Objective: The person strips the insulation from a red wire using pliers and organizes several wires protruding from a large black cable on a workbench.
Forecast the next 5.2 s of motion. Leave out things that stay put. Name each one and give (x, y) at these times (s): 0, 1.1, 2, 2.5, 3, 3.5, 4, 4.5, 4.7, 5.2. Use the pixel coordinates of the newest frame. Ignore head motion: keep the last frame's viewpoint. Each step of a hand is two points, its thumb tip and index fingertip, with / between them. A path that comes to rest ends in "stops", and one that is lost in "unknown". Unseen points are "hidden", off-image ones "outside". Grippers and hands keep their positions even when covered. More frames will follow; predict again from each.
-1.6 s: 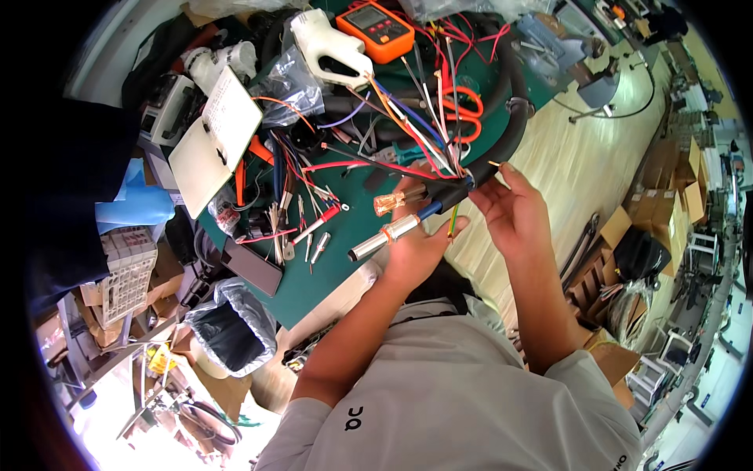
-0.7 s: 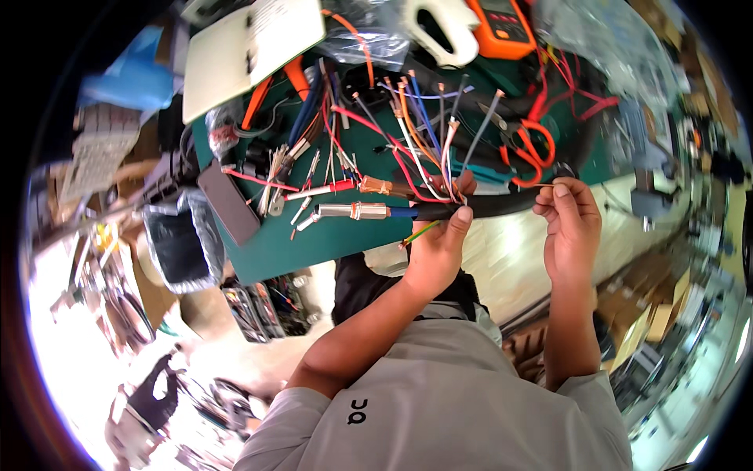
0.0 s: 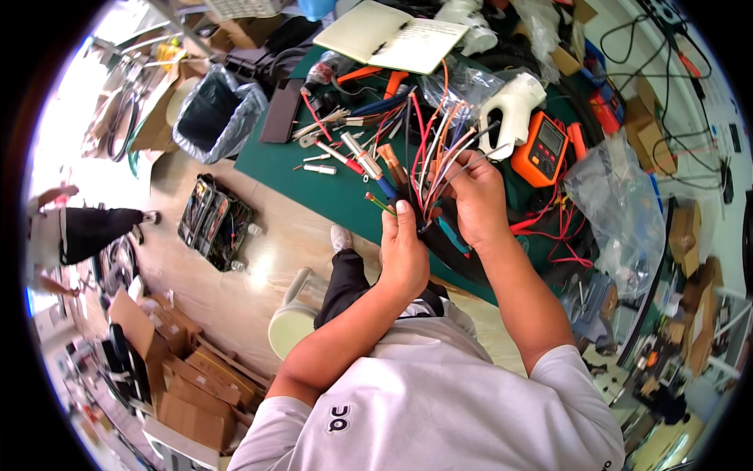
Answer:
large black cable with protruding colored wires: (426, 228) (421, 230) (436, 244) (437, 247) (440, 247) (440, 248) (441, 248) (435, 237) (436, 237) (445, 245)
short thin piece of copper wire: (479, 155) (481, 158) (384, 183) (384, 183) (382, 181) (381, 180) (379, 178) (380, 174) (380, 176) hidden
left hand: (397, 200)/(415, 197) (390, 202)/(403, 202) (398, 194)/(409, 190) (409, 197)/(408, 191) (418, 197)/(412, 191) (412, 194)/(414, 190) (411, 193)/(413, 191) (400, 194)/(414, 195) (398, 195)/(414, 199) (395, 189)/(416, 202)
right hand: (444, 162)/(441, 160) (472, 175)/(470, 168) (395, 183)/(390, 176) (390, 183)/(387, 173) (396, 185)/(402, 176) (390, 184)/(401, 183) (386, 182)/(397, 183) (383, 179)/(393, 179) (386, 182)/(391, 179) (382, 186)/(386, 187)

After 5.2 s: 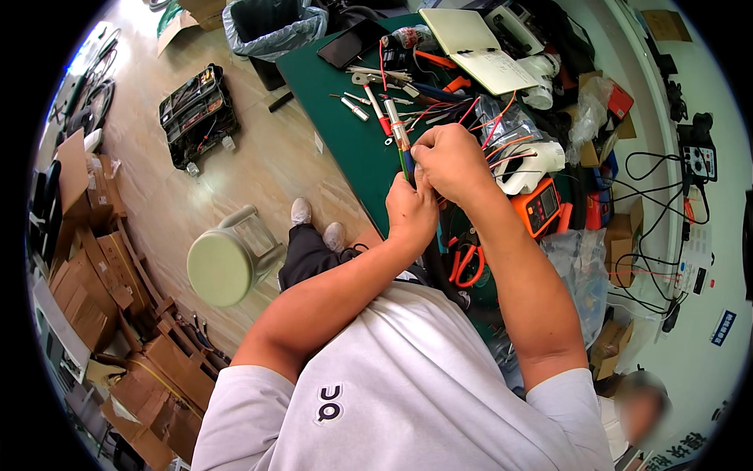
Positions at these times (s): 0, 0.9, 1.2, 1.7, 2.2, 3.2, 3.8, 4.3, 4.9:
left hand: (422, 161)/(429, 184) (424, 167)/(428, 183) (421, 173)/(429, 179) (425, 174)/(427, 183) (426, 176)/(427, 183) (428, 177)/(430, 184) (427, 179)/(430, 184) (429, 179)/(432, 182) (426, 163)/(436, 174)
right hand: (418, 150)/(416, 155) (427, 161)/(421, 154) (426, 163)/(421, 154) (421, 162)/(435, 159) (427, 162)/(438, 163) (434, 163)/(442, 166) (435, 160)/(442, 164) (435, 145)/(443, 159) (395, 102)/(397, 96)

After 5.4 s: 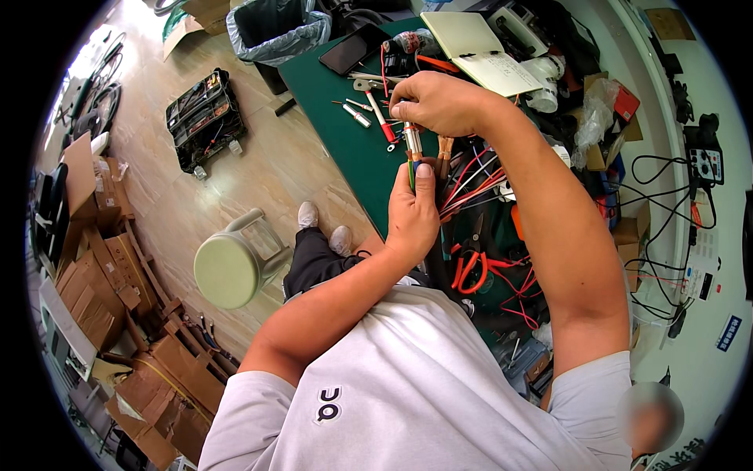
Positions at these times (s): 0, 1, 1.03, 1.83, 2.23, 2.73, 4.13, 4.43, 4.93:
large black cable with protruding colored wires: (442, 227) (437, 231) (437, 231) (435, 230) (439, 230) (457, 235) (618, 366) (602, 399) (588, 398)
left hand: (423, 162)/(438, 167) (421, 162)/(435, 175) (420, 162)/(435, 176) (421, 159)/(433, 178) (421, 165)/(441, 170) (445, 158)/(475, 168) (684, 327)/(666, 348) (673, 377)/(648, 405) (655, 389)/(639, 394)
right hand: (394, 111)/(398, 108) (395, 123)/(399, 122) (395, 123)/(400, 123) (393, 117)/(403, 107) (541, 239)/(570, 208) (436, 269)/(450, 258) (585, 352)/(586, 359) (576, 378)/(575, 380) (567, 381)/(570, 381)

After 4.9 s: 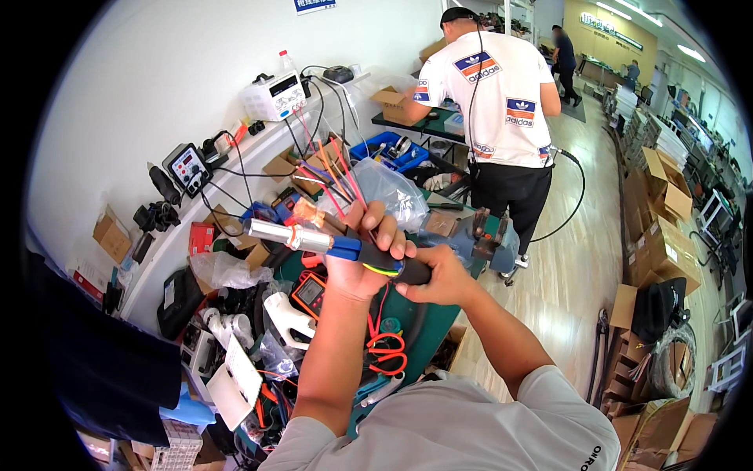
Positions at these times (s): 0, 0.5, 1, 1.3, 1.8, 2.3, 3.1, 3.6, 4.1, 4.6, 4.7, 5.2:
large black cable with protruding colored wires: (400, 270) (413, 249) (396, 259) (360, 297) (358, 313) (361, 308) (382, 252) (376, 250) (362, 284) (351, 305) (349, 306) (349, 271)
left hand: (351, 200)/(363, 227) (366, 215)/(389, 221) (286, 295)/(318, 281) (291, 309)/(269, 289) (282, 322)/(277, 312) (288, 322)/(278, 311) (307, 233)/(301, 219) (295, 228)/(300, 214) (278, 282)/(275, 272) (270, 317)/(258, 290) (278, 318)/(261, 293) (320, 242)/(292, 229)
right hand: (401, 289)/(404, 273) (405, 272)/(412, 260) (385, 284)/(395, 271) (370, 310)/(377, 296) (371, 324)/(373, 308) (374, 320)/(380, 306) (393, 274)/(401, 268) (390, 276)/(398, 269) (374, 305)/(380, 290) (364, 322)/(369, 307) (364, 323)/(368, 308) (355, 298)/(364, 286)

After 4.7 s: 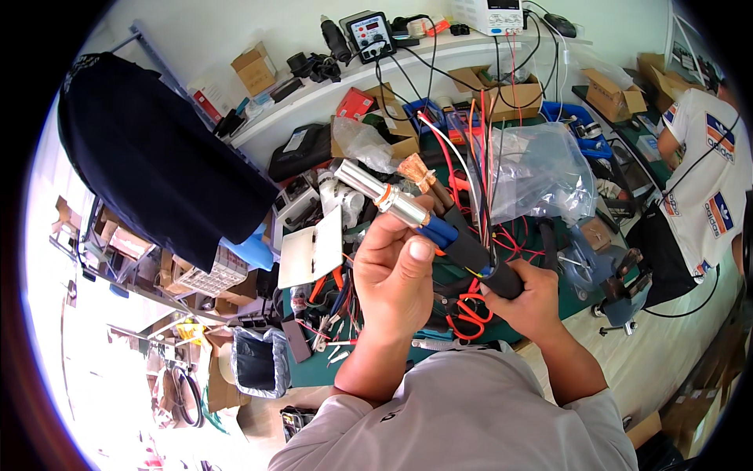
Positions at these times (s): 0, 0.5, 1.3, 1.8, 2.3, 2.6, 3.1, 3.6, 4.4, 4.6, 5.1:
large black cable with protruding colored wires: (491, 270) (514, 235) (564, 159) (516, 176) (464, 213) (439, 220) (437, 236) (438, 237) (441, 238) stops
left hand: (416, 245)/(412, 202) (516, 191)/(489, 153) (576, 62)/(582, 83) (522, 77)/(519, 106) (447, 122)/(441, 153) (425, 147)/(418, 171) (425, 163)/(426, 163) (406, 162)/(396, 145) (410, 165)/(400, 143) (413, 165)/(401, 142) (410, 166)/(387, 134)
right hand: (484, 288)/(498, 277) (495, 261)/(511, 253) (538, 191)/(544, 197) (494, 206)/(512, 212) (443, 234)/(466, 233) (426, 253)/(442, 250) (424, 265)/(433, 262) (427, 270)/(433, 266) (430, 270)/(436, 266) stops

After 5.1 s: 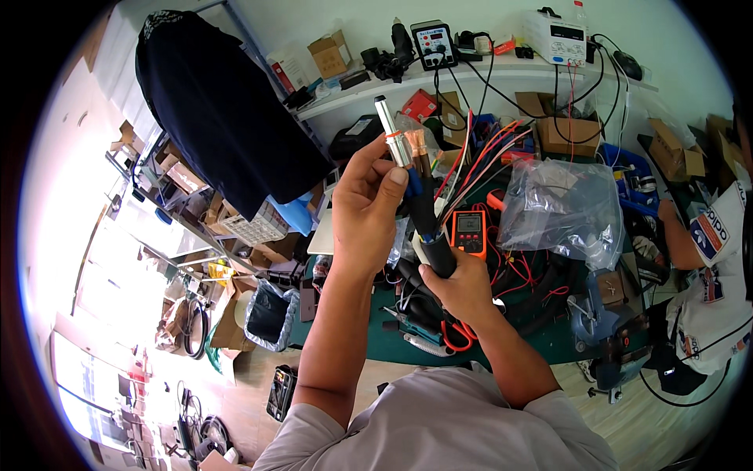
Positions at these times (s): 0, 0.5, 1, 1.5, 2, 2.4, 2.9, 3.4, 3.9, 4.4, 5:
large black cable with protruding colored wires: (433, 239) (434, 241) (431, 243) (433, 245) (433, 246) (432, 251) (431, 256) (423, 269) (403, 308) (414, 329) (415, 340)
left hand: (404, 168)/(395, 139) (393, 162)/(399, 133) (409, 159)/(412, 122) (404, 181)/(402, 124) (404, 187)/(402, 128) (400, 200)/(387, 135) (405, 197)/(380, 143) (340, 228)/(351, 210) (304, 355)/(312, 353) (317, 364)/(323, 365) (308, 350)/(313, 356)
right hand: (422, 268)/(433, 267) (424, 268)/(432, 267) (422, 273)/(432, 272) (424, 274)/(436, 272) (424, 275)/(435, 272) (423, 280)/(436, 276) (422, 282)/(436, 280) (418, 294)/(428, 289) (406, 325)/(417, 318) (417, 340)/(427, 331) (427, 355)/(428, 324)

